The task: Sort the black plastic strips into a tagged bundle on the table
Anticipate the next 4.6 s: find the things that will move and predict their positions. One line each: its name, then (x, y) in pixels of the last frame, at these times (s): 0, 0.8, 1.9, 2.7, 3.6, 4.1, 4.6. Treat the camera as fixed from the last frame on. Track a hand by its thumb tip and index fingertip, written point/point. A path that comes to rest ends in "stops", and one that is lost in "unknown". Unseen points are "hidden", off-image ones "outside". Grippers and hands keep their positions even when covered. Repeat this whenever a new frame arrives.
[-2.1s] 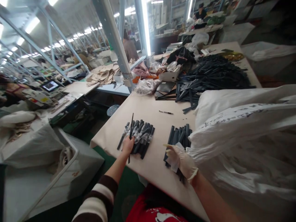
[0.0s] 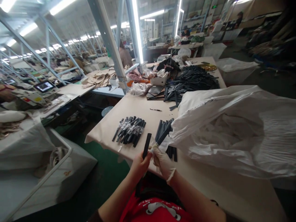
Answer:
black plastic strip: (146, 150) (129, 120) (170, 148) (130, 123) hidden hidden hidden
bunch of black plastic strips: (160, 131) (160, 131) (160, 131) (160, 131) (157, 133) (157, 147) (164, 167)
clear plastic sleeve: hidden (155, 122) (167, 153) (128, 124) hidden hidden hidden
clear plastic sleeve: hidden hidden hidden (160, 140) (181, 141) (189, 143) (194, 140)
left hand: (149, 153)/(147, 159) (131, 124)/(130, 125) (157, 162)/(158, 169) (128, 125)/(125, 125) (159, 129)/(157, 130) (166, 139)/(165, 144) (184, 169)/(178, 169)
right hand: (158, 142)/(153, 144) (155, 119)/(156, 124) (171, 148)/(163, 152) (157, 121)/(150, 128) (179, 128)/(179, 129) (198, 137)/(195, 141) (205, 146)/(201, 151)

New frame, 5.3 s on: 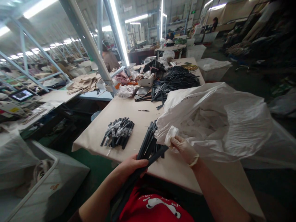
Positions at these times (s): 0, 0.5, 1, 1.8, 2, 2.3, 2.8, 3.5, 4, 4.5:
bunch of black plastic strips: (139, 163) (131, 152) (126, 144) (126, 158) (129, 156) (128, 146) (126, 136) (161, 152) (147, 164) (142, 166)
black plastic strip: (149, 162) (145, 158) (141, 153) (150, 147) (153, 141) (144, 141) (132, 135) stops
clear plastic sleeve: (171, 136) (164, 132) (159, 133) (151, 144) (146, 149) (141, 144) (132, 137) stops
clear plastic sleeve: hidden hidden hidden hidden hidden hidden hidden (175, 154) (169, 149) (167, 151)
left hand: (150, 161)/(148, 162) (139, 150)/(137, 151) (131, 142)/(129, 145) (137, 154)/(134, 159) (137, 153)/(135, 156) (133, 145)/(131, 149) (129, 134)/(128, 136) (170, 154)/(168, 152) (154, 175)/(152, 168) (149, 177)/(147, 170)
right hand: (170, 137)/(171, 144) (158, 130)/(160, 136) (150, 127)/(152, 134) (149, 133)/(142, 135) (141, 137)/(134, 138) (135, 132)/(133, 130) (179, 129)/(183, 131) (175, 161)/(173, 163) (175, 151)/(173, 156) (170, 155)/(168, 158)

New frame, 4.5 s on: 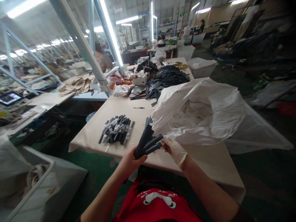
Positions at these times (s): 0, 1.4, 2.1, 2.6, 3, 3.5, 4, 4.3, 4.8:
bunch of black plastic strips: (140, 151) (128, 129) (126, 125) (159, 127) (169, 124) (170, 134) (173, 137) (160, 139) (140, 149)
black plastic strip: (150, 150) (139, 144) (129, 131) stops
black plastic strip: hidden hidden hidden hidden hidden hidden (182, 130) (168, 129) (151, 146)
clear plastic sleeve: (162, 142) (139, 144) (129, 131) stops
clear plastic sleeve: hidden hidden hidden hidden hidden (177, 130) (184, 146) (174, 144) (169, 136)
left hand: (146, 156)/(144, 152) (133, 131)/(132, 135) (130, 126)/(129, 129) (164, 126)/(163, 128) (175, 121)/(174, 123) (178, 127)/(178, 132) (183, 139)/(178, 136) (170, 139)/(166, 140) (147, 147)/(146, 147)
right hand: (162, 137)/(162, 141) (141, 120)/(134, 123) (182, 111)/(188, 115) (195, 109)/(195, 114) unknown

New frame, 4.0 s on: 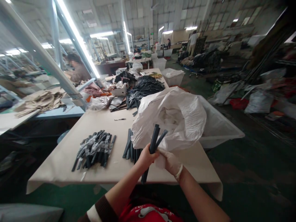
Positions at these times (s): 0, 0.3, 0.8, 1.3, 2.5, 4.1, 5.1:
bunch of black plastic strips: (151, 152) (138, 157) (115, 176) (114, 179) (113, 152) (108, 156) (110, 161)
black plastic strip: (157, 144) (146, 142) (131, 163) (132, 169) (127, 152) (110, 147) (110, 147)
black plastic strip: hidden hidden hidden hidden hidden (124, 148) (132, 147)
clear plastic sleeve: (160, 160) (151, 160) (146, 151) (142, 153) (123, 149) (106, 148) (106, 148)
left hand: (160, 152)/(156, 149) (148, 155)/(145, 156) (122, 172)/(122, 171) (120, 182)/(119, 183) (115, 152)/(116, 158) (110, 153)/(112, 158) (112, 163)/(115, 161)
right hand: (158, 151)/(154, 149) (149, 154)/(146, 151) (144, 153)/(145, 150) (142, 151)/(142, 150) (125, 139)/(123, 142) (121, 139)/(123, 144) (116, 154)/(117, 158)

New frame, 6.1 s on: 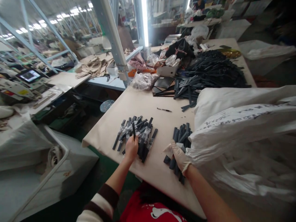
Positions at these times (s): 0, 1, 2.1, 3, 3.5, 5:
bunch of black plastic strips: (134, 136) outside (149, 146) hidden hidden hidden
bunch of black plastic strips: hidden (175, 148) (175, 148) (179, 146) (177, 152) outside
left hand: (139, 137)/(140, 140) outside (147, 156)/(146, 155) (184, 152)/(176, 143) (194, 158)/(189, 156) outside
right hand: (171, 142)/(169, 151) outside (240, 190)/(220, 175) outside/(292, 207) outside unknown

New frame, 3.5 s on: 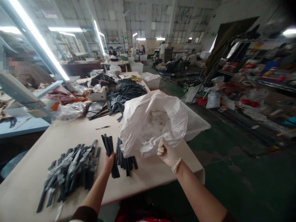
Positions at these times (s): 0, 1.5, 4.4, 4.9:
bunch of black plastic strips: (111, 155) (139, 170) hidden hidden
left hand: (116, 151)/(115, 152) (151, 176)/(146, 177) unknown
right hand: (163, 137)/(163, 145) (176, 146)/(174, 154) unknown

